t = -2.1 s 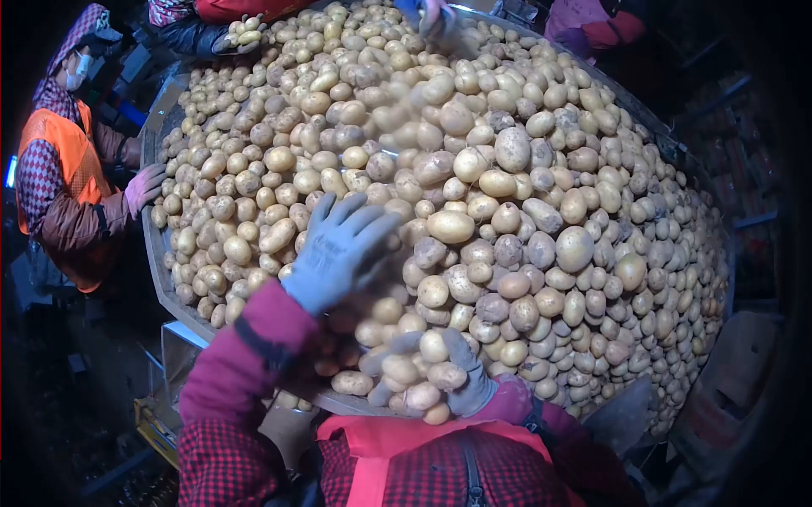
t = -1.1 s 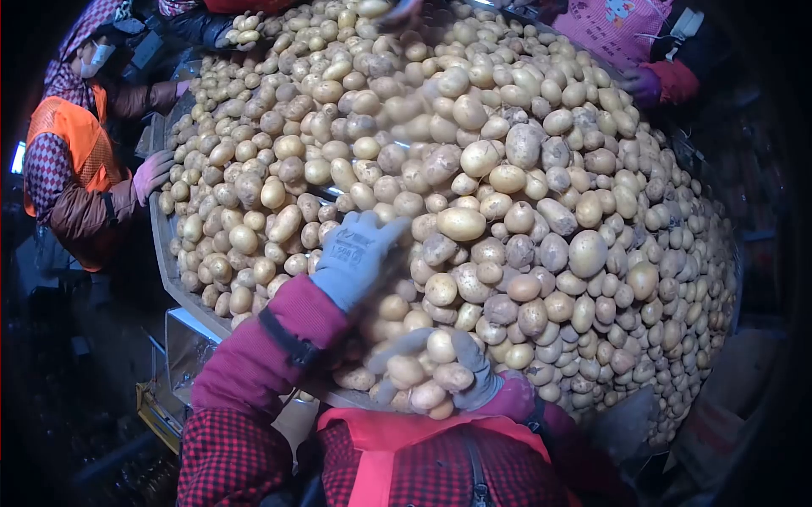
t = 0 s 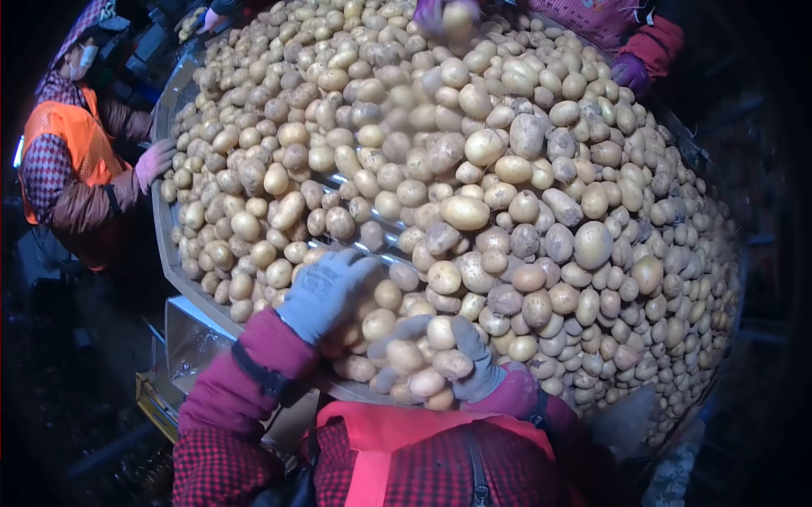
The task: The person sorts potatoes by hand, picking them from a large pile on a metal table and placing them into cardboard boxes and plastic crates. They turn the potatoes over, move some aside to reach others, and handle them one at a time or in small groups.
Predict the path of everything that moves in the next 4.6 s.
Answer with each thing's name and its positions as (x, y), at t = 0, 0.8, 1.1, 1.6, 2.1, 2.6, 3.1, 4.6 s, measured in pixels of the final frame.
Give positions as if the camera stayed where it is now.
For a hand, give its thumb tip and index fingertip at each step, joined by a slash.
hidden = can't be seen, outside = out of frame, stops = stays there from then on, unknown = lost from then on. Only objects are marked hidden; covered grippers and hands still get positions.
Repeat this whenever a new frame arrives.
handful of small potatoes: (429, 360) (449, 355) (433, 373) (445, 366) (446, 358) (441, 362) (442, 337) (152, 431)
left hand: (355, 287)/(373, 264) (278, 256)/(277, 246) (363, 280)/(364, 265) (351, 290)/(368, 277) (367, 288)/(370, 284) (359, 288)/(361, 276) (338, 334)/(320, 296) (154, 435)/(147, 434)
right hand: (432, 341)/(384, 335) (482, 312)/(420, 324) (423, 387)/(406, 356) (440, 361)/(414, 339) (460, 326)/(417, 325) (474, 322)/(407, 331) (414, 361)/(433, 307) (138, 414)/(143, 399)

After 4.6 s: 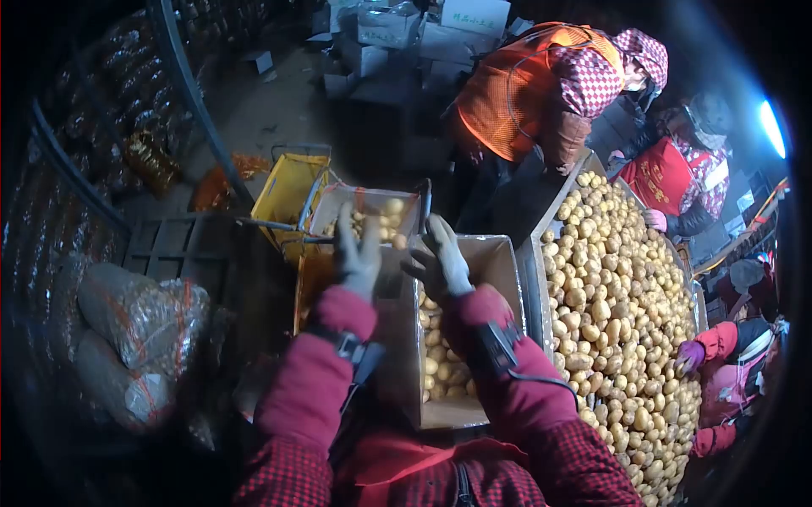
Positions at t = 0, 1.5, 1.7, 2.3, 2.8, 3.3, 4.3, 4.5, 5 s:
small pale potato: hidden hidden hidden hidden hidden hidden (367, 301) (267, 367) (281, 410)
left hand: (375, 228)/(358, 210) (601, 371)/(620, 338) (614, 341)/(633, 316) (638, 314)/(647, 296) (655, 357)/(662, 354) (663, 324)/(673, 319) (383, 301)/(363, 280) (281, 361)/(261, 349) (291, 408)/(273, 394)
right hand: (434, 218)/(426, 217) (617, 438)/(613, 423) (628, 427)/(624, 412) (641, 412)/(640, 398) (643, 412)/(640, 397) (641, 414)/(639, 398) (641, 413)/(639, 397) (641, 408)/(638, 392) (638, 405)/(634, 390)

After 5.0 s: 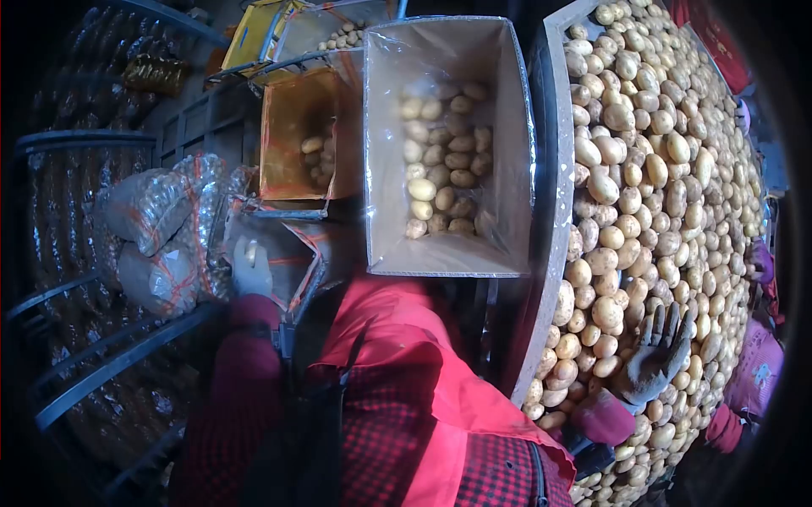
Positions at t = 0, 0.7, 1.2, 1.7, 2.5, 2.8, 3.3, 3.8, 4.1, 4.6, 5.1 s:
large oval yellow potato: (681, 355) (681, 355) (681, 355) (681, 355) (681, 355) (681, 355) (681, 355) (681, 355) (680, 358) (696, 338) (522, 111)
left hand: (260, 248)/(243, 236) (373, 90)/(358, 54) (742, 349)/(753, 336) (706, 302)/(713, 290) (687, 347)/(702, 350) (688, 297)/(699, 305) (683, 359)/(706, 351) (688, 304)/(703, 292) (673, 365)/(684, 356) (683, 344)/(715, 331) (536, 110)/(523, 87)
right hand: (683, 335)/(684, 306) (688, 342)/(683, 310) (672, 338)/(678, 307) (681, 341)/(684, 316) (672, 336)/(670, 310) (675, 347)/(680, 316) (678, 347)/(681, 317) (676, 340)/(666, 305) (603, 332)/(623, 303) (653, 330)/(635, 311) (674, 325)/(652, 293)

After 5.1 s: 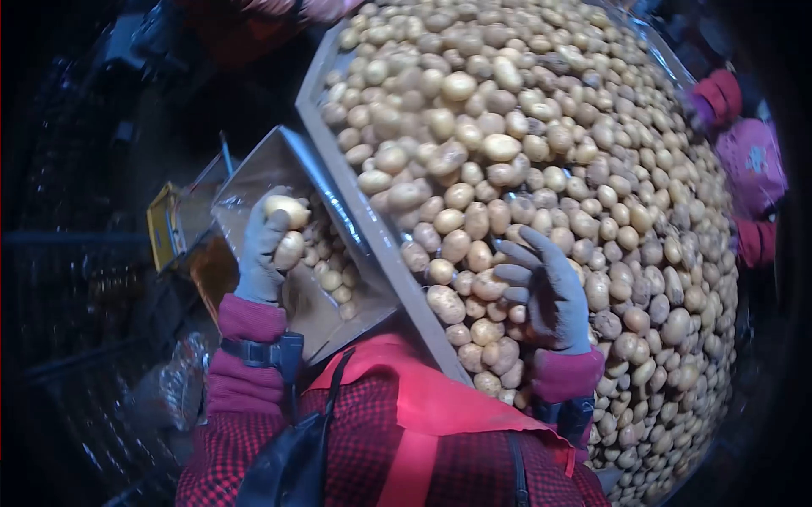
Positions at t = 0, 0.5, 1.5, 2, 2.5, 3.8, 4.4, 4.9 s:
large oval yellow potato: (287, 212) (242, 280) hidden hidden hidden hidden hidden hidden
oval tan potato: (288, 250) (250, 308) hidden hidden hidden hidden hidden hidden
left hand: (281, 211)/(283, 191) (222, 280)/(229, 261) (521, 175)/(541, 164) (538, 107)/(557, 89) (568, 125)/(581, 113) (587, 55)/(586, 51) (632, 174)/(634, 166) (514, 119)/(524, 109)
right hand: (550, 245)/(519, 232) (544, 250)/(521, 229) (568, 257)/(545, 220) (555, 264)/(547, 223) (547, 268)/(548, 225) (558, 254)/(540, 227) (552, 256)/(541, 236) (567, 255)/(546, 219)

